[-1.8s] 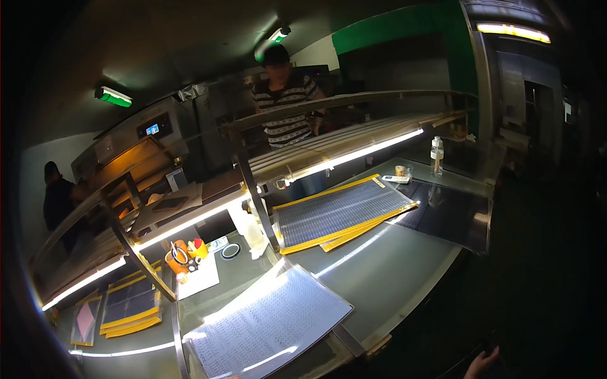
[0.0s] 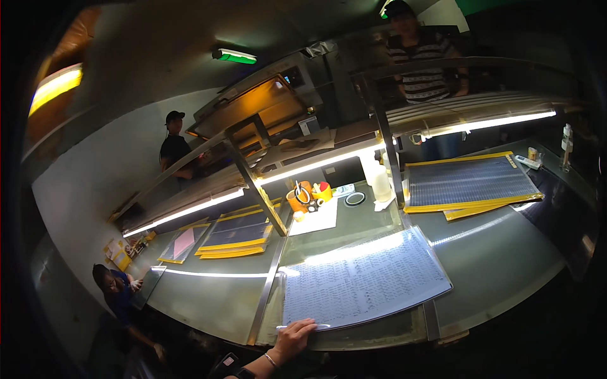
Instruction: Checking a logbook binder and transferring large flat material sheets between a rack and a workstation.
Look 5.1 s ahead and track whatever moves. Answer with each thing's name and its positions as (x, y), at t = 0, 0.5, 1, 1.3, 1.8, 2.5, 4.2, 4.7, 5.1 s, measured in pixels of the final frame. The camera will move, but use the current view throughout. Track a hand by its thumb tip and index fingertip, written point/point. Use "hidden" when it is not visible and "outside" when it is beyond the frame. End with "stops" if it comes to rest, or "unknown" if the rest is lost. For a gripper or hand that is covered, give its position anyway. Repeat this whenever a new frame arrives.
clear film with printed circuit pattern: (365, 283) (366, 284) (354, 273) (354, 304) (371, 305) (370, 311) (381, 312) (367, 303) (362, 299)
left hand: (308, 330)/(314, 326) (308, 330)/(314, 325) (285, 306)/(291, 304) (305, 364)/(312, 359) outside outside outside (267, 355)/(276, 358) (283, 354)/(289, 352)

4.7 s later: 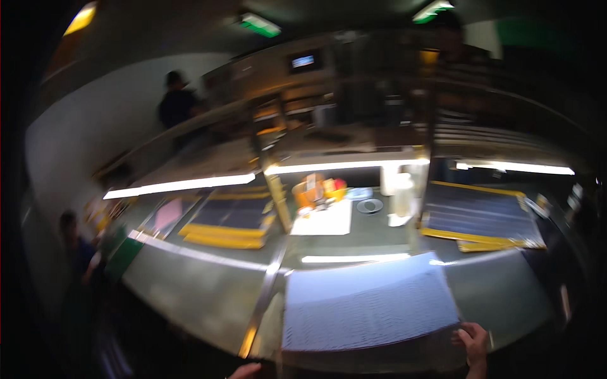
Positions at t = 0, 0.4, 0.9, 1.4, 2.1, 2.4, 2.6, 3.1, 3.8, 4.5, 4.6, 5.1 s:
clear film with printed circuit pattern: (370, 323) (368, 320) (366, 308) (360, 307) (362, 309) (360, 307) (368, 307) (369, 309) (361, 306) stops
left hand: (257, 367)/(266, 370) (279, 372)/(282, 367) (271, 331)/(259, 300) (282, 341)/(287, 327) (286, 348)/(294, 328) (284, 350)/(292, 329) (288, 348)/(296, 326) (283, 354)/(290, 333) (278, 353)/(283, 334) (289, 351)/(287, 336) (291, 348)/(288, 334) (310, 284)/(301, 271)
right hand: (462, 330)/(462, 326) (457, 335)/(458, 330) (453, 306)/(456, 301) (463, 303)/(464, 299) (467, 299)/(468, 294) (465, 299)/(465, 295) (470, 302)/(471, 297) (435, 266)/(436, 250) (424, 257)/(420, 250) (426, 264)/(429, 253) stops

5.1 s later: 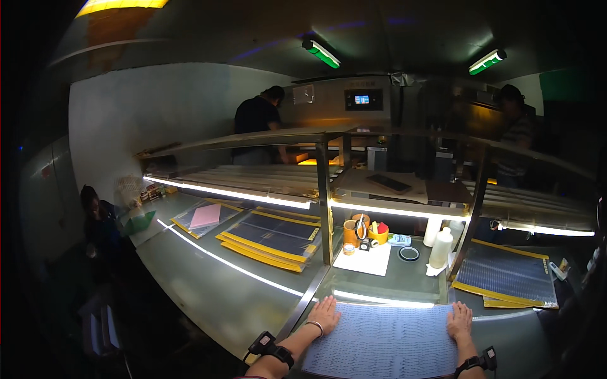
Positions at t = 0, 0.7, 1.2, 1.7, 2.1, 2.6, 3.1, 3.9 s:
clear film with printed circuit pattern: (386, 341) (391, 343) (392, 344) (391, 343) (386, 343) (389, 343) (380, 358) (353, 246)
pale blue flat panel: (386, 341) (386, 341) (386, 341) (386, 341) (386, 341) (388, 343) (380, 358) (354, 245)
left hand: (341, 315)/(335, 300) (338, 311)/(334, 305) (339, 313)/(333, 303) (348, 313)/(334, 295) (345, 311)/(330, 295) outside/(308, 364) outside (275, 218)/(278, 212)
right hand: (450, 315)/(456, 305) (465, 369)/(484, 342) (471, 374)/(487, 342) (400, 371)/(402, 348) (453, 313)/(463, 303) (458, 363)/(470, 349) (485, 361)/(479, 359) (501, 362)/(496, 359)

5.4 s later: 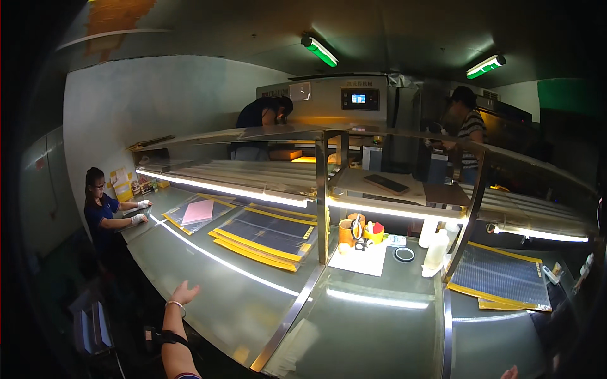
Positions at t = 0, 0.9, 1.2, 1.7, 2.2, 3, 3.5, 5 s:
left hand: (199, 287)/(186, 281) (279, 257)/(271, 250) (286, 267)/(276, 270) (262, 208)/(257, 211) (278, 261)/(273, 259) (282, 242)/(262, 202) (243, 279)/(235, 272) (182, 303)/(168, 308)

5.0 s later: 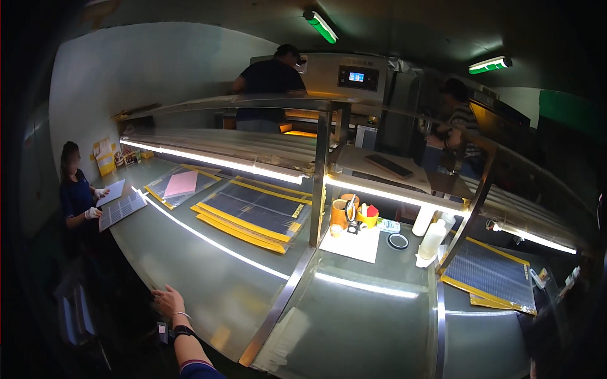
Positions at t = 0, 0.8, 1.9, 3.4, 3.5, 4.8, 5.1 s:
right hand: (506, 374)/outside (502, 378)/outside (501, 369)/(510, 374) (500, 365)/(506, 372) (500, 364)/(506, 371) unknown

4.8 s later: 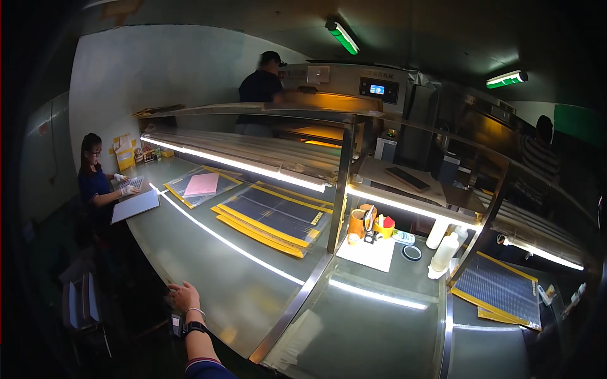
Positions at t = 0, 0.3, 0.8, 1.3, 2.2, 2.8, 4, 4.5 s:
left hand: (182, 284)/(166, 286) (182, 284)/(166, 286) (181, 284)/(166, 286) (182, 284)/(166, 286) (181, 284)/(165, 287) (182, 284)/(166, 287) (191, 283)/(186, 287) unknown

